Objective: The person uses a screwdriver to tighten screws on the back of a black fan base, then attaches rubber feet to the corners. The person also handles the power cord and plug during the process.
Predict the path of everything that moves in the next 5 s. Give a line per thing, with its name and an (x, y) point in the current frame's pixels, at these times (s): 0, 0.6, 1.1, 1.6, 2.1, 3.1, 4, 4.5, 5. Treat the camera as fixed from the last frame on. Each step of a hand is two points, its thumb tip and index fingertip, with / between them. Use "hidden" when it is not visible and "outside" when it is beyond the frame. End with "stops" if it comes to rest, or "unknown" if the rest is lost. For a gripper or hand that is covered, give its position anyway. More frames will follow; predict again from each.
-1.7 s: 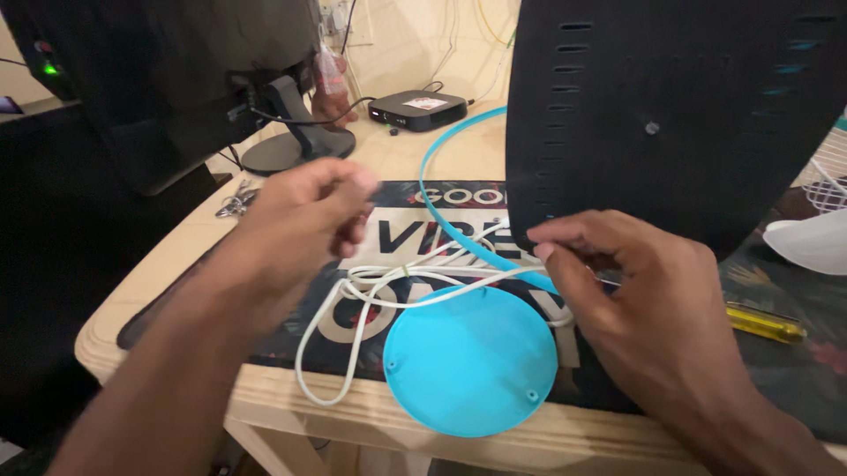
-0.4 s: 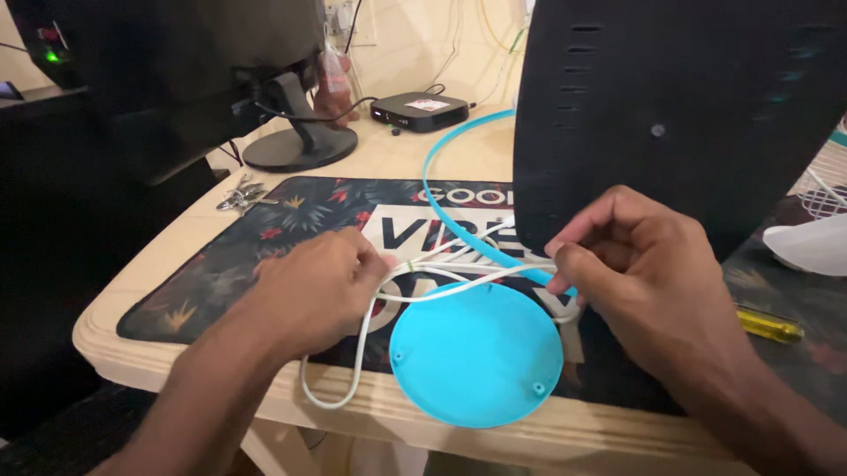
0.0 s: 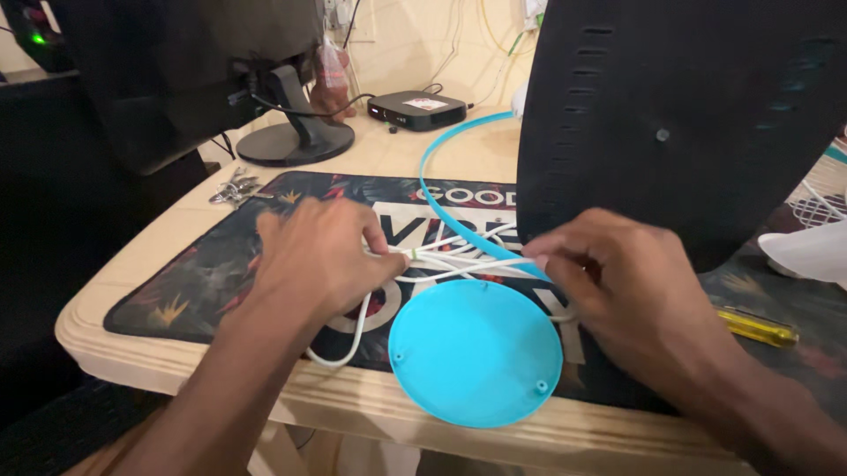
white power cord with plug: (414, 257) (417, 255) (421, 254) (418, 215) (397, 221) (365, 218) stops
round blue plastic cover: (475, 352) (475, 352) (475, 352) (475, 352) (475, 352) (348, 269) (335, 262) stops
black rubber foot: hidden hidden hidden hidden hidden hidden (528, 228) (535, 237) (561, 240)
left hand: (400, 272)/(379, 266) (392, 190)/(396, 191) (381, 282)/(349, 272) (347, 201)/(341, 187) (354, 224)/(327, 209) (329, 268)/(294, 272) (544, 238)/(537, 211) (546, 248)/(536, 229) (573, 253)/(563, 235)
right hand: (548, 259)/(535, 252) (592, 234)/(586, 233) (617, 234)/(604, 237) (674, 267)/(669, 260) (613, 301)/(606, 295) (577, 284)/(575, 285) (642, 265)/(633, 254) (606, 291)/(603, 293) (665, 318)/(661, 303)

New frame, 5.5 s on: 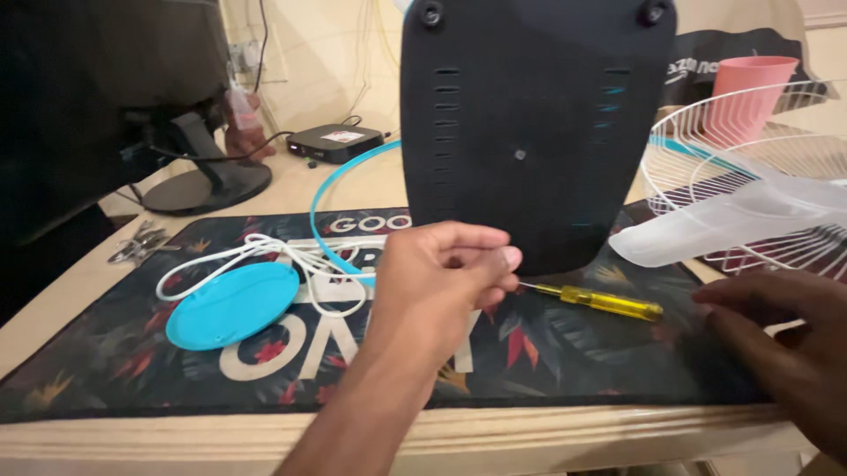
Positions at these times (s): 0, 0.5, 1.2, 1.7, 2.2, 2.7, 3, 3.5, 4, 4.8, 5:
black rubber foot: hidden hidden hidden hidden hidden hidden hidden hidden (630, 246) (674, 206) (654, 203)
small silver screw: hidden hidden hidden hidden hidden hidden hidden (677, 248) (676, 227) (674, 190) (667, 191)
left hand: (516, 255)/(509, 243) (589, 269)/(598, 255) (758, 282)/(750, 281) (754, 277)/(750, 270) (718, 265)/(726, 267) (729, 268)/(723, 264) (734, 237)/(714, 238) (686, 224)/(680, 249) (644, 257)/(645, 238) (677, 235)/(672, 186) (666, 225)/(662, 189)
right hand: (717, 314)/(705, 296) (760, 300)/(760, 288) (826, 303)/(817, 295) (808, 309)/(790, 300) (802, 304)/(793, 300) (769, 280)/(756, 263) (753, 265)/(735, 254) (697, 235)/(677, 234) (719, 226)/(688, 214) (711, 195)/(695, 204) (675, 203)/(660, 210)

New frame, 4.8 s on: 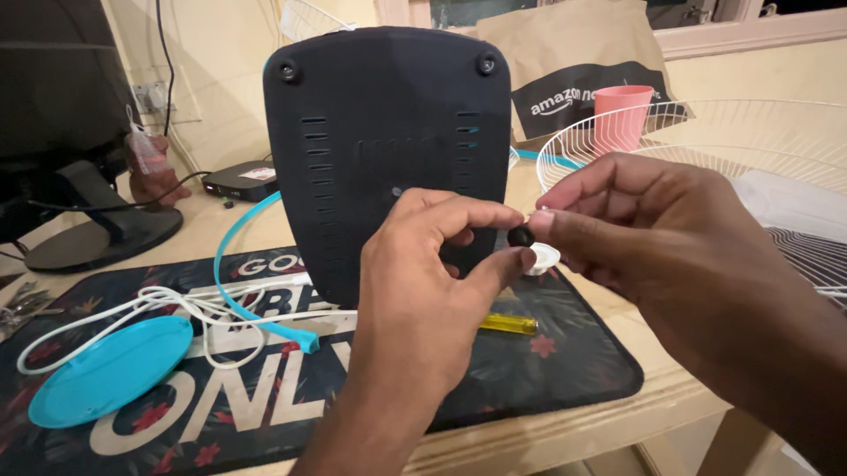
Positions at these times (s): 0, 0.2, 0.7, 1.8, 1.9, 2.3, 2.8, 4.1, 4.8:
fan with black base: (394, 182) (394, 182) (394, 182) (394, 182) (394, 182) (394, 182) (394, 182) (406, 191) (399, 157)
black rubber foot: (520, 237) (501, 236) (480, 232) (467, 262) (468, 262) (453, 275) (423, 271) (445, 235) (443, 227)
small silver screw: (527, 219) (521, 221) (507, 223) hidden hidden hidden hidden hidden hidden
left hand: (526, 263)/(516, 218) (513, 255)/(508, 222) (488, 248)/(477, 214) (474, 282)/(469, 246) (477, 284)/(474, 250) (457, 294)/(455, 265) (402, 292)/(397, 246) (369, 239)/(365, 226) (341, 188)/(362, 187)
right hand: (554, 223)/(546, 231) (526, 232)/(519, 238) (520, 235)/(523, 241) (488, 279)/(497, 276) (484, 278)/(491, 273) (467, 278)/(461, 282) (425, 266)/(422, 274) (451, 233)/(447, 243) (446, 236)/(444, 249)

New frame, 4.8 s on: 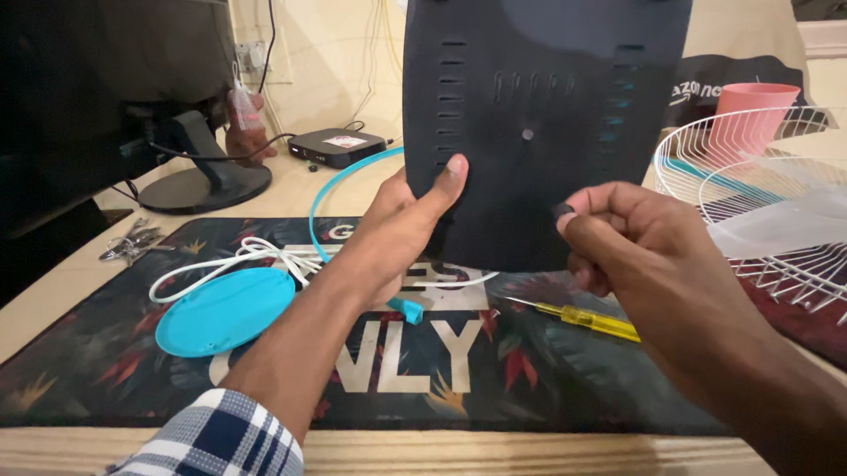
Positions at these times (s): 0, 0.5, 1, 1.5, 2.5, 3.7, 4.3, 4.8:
fan with black base: (528, 134) (557, 81) (568, 76) (573, 79) (574, 82) (580, 71) (577, 74) (572, 75)
yellow screwdriver: (584, 319) (584, 319) (584, 319) (584, 319) (584, 319) (578, 317) (596, 230) (544, 209)
black rubber foot: (562, 212) (490, 202) (472, 204) (466, 205) hidden (466, 182) (462, 179) (457, 178)
left hand: (459, 160)/(467, 163) (449, 77)/(506, 120) (446, 74)/(503, 117) (456, 79)/(511, 121) (462, 110)/(507, 130) (465, 169)/(445, 94) (459, 161)/(443, 93) (456, 158)/(447, 96)
right hand: (566, 222)/(558, 235) (494, 216)/(492, 215) (478, 215)/(483, 207) (477, 218)/(486, 206) (471, 206)/(475, 216) (608, 322)/(619, 307) (643, 249)/(630, 234) (580, 230)/(563, 216)

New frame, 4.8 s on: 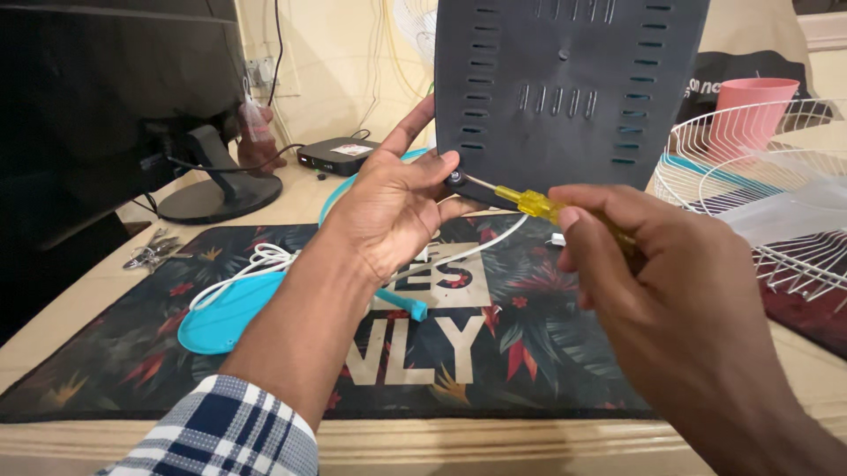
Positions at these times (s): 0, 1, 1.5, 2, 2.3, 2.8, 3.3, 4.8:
fan with black base: (562, 74) (564, 77) (574, 75) (576, 78) (577, 80) (581, 81) stops
yellow screwdriver: (539, 205) (525, 204) (538, 200) (530, 200) (540, 205) (537, 205) (490, 192) (491, 203)
black rubber foot: (455, 178) (457, 182) (466, 184) (469, 187) (468, 186) (474, 184) (475, 179) (477, 188)
small silver screw: (455, 176) (457, 179) (466, 183) (471, 184) (471, 184) (476, 181) (477, 178) (480, 188)
left hand: (453, 158)/(444, 100) (455, 160)/(446, 101) (463, 162)/(455, 104) (466, 165)/(457, 106) (461, 154)/(457, 106) (466, 152)/(462, 105) (468, 151)/(462, 103) (470, 155)/(467, 110)
right hand: (574, 224)/(558, 211) (552, 229)/(547, 191) (518, 183)/(524, 164) (511, 204)/(546, 203) (517, 189)/(544, 179) (512, 202)/(548, 200) (524, 199)/(542, 215) (511, 211)/(517, 239)

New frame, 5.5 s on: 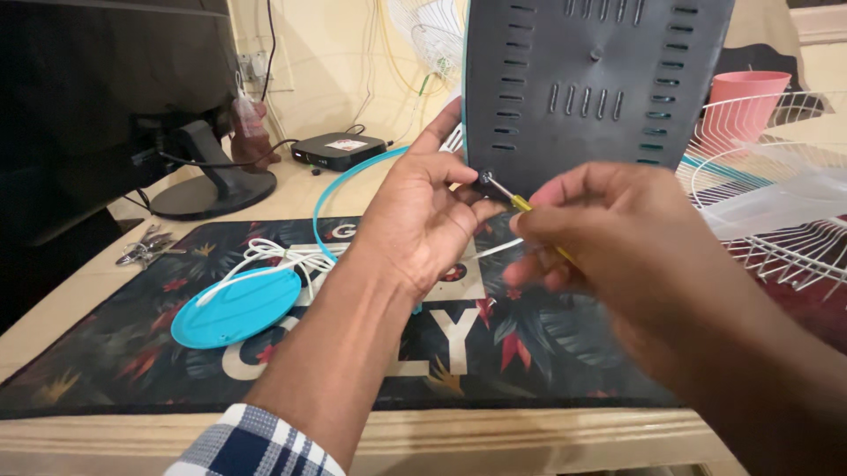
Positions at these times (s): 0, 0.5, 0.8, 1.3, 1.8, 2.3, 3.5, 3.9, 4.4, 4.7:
yellow screwdriver: (524, 208) (506, 196) (543, 224) (552, 201) (519, 199) (542, 212) (546, 213) (556, 213) (528, 198) (546, 232)
right hand: (523, 218)/(526, 221) (532, 204)/(533, 225) (546, 193)/(538, 208) (544, 206)/(557, 196) (528, 201)/(522, 239) (525, 228)/(540, 209) (536, 223)/(546, 220) (540, 216)/(547, 200) (545, 205)/(541, 219) (548, 204)/(539, 219)

